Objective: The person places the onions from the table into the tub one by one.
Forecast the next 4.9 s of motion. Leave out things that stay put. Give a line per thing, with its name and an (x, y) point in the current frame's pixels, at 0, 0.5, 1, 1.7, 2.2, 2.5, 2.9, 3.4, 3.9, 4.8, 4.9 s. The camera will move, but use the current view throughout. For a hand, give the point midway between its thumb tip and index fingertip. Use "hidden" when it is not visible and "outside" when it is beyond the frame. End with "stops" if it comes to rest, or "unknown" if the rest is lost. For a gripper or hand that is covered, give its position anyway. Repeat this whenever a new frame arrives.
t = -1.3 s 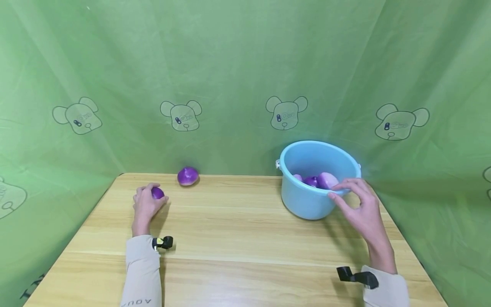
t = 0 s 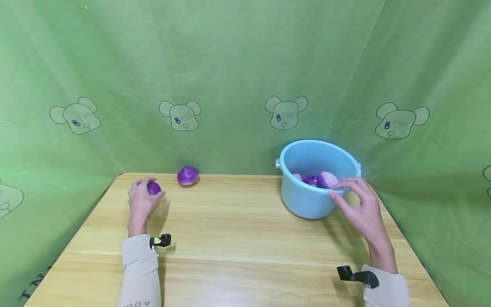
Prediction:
purple onion: (153, 188) (152, 187) (151, 185) (150, 183) (151, 181) (151, 179) (152, 177) (153, 176) (156, 176) (162, 174) (162, 174)
left hand: (172, 184) (172, 182) (171, 181) (170, 179) (170, 177) (171, 175) (172, 174) (174, 172) (176, 171) (184, 170) (184, 170)

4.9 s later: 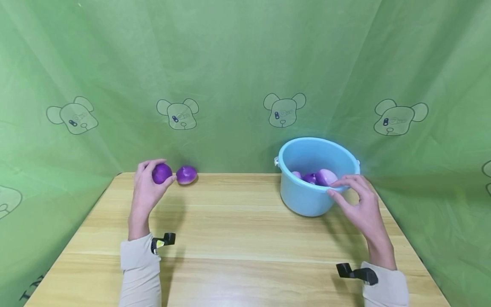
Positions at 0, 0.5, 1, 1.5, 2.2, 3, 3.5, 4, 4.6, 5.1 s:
purple onion: (161, 174) (163, 174) (167, 174) (171, 173) (176, 173) (182, 174) (186, 174) (190, 174) (194, 174) (197, 175)
left hand: (183, 169) (185, 168) (189, 169) (193, 169) (198, 169) (205, 170) (208, 171) (212, 171) (216, 171) (219, 171)

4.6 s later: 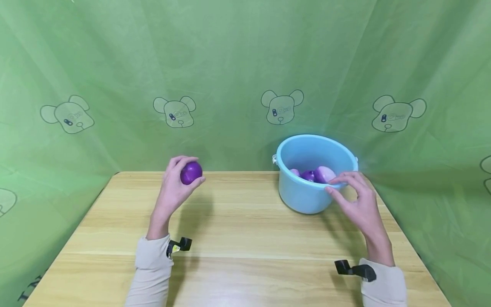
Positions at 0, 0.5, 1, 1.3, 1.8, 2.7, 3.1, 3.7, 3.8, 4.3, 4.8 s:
purple onion: (191, 173) (195, 173) (199, 174) (202, 174) (210, 175) (217, 175) (221, 175) (227, 174) (228, 173) (234, 173) (238, 171)
left hand: (214, 169) (217, 170) (222, 170) (225, 170) (232, 172) (240, 172) (244, 172) (250, 171) (251, 171) (257, 170) (261, 168)

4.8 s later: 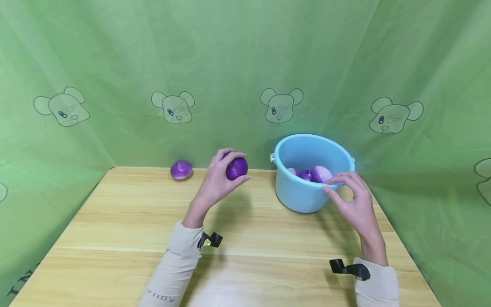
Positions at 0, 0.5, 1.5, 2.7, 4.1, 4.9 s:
purple onion: (236, 169) (240, 167) (250, 163) (267, 161) (284, 159) (293, 158)
left hand: (259, 167) (263, 165) (274, 161) (290, 160) (308, 158) (317, 156)

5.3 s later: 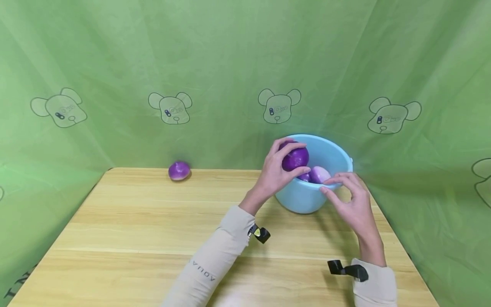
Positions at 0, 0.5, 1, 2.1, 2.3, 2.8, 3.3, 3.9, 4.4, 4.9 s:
purple onion: (295, 158) (300, 160) (302, 163) (313, 175) stops
left hand: (318, 157) (323, 159) (323, 162) (311, 166) (305, 166) (285, 166) (268, 166) (250, 161) (234, 158) (224, 157)

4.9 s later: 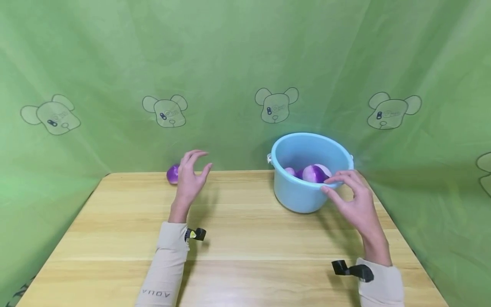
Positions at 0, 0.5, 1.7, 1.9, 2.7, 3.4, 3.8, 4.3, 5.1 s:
left hand: (222, 159) (215, 159) (202, 163) (202, 165) (200, 167) (199, 170) stops

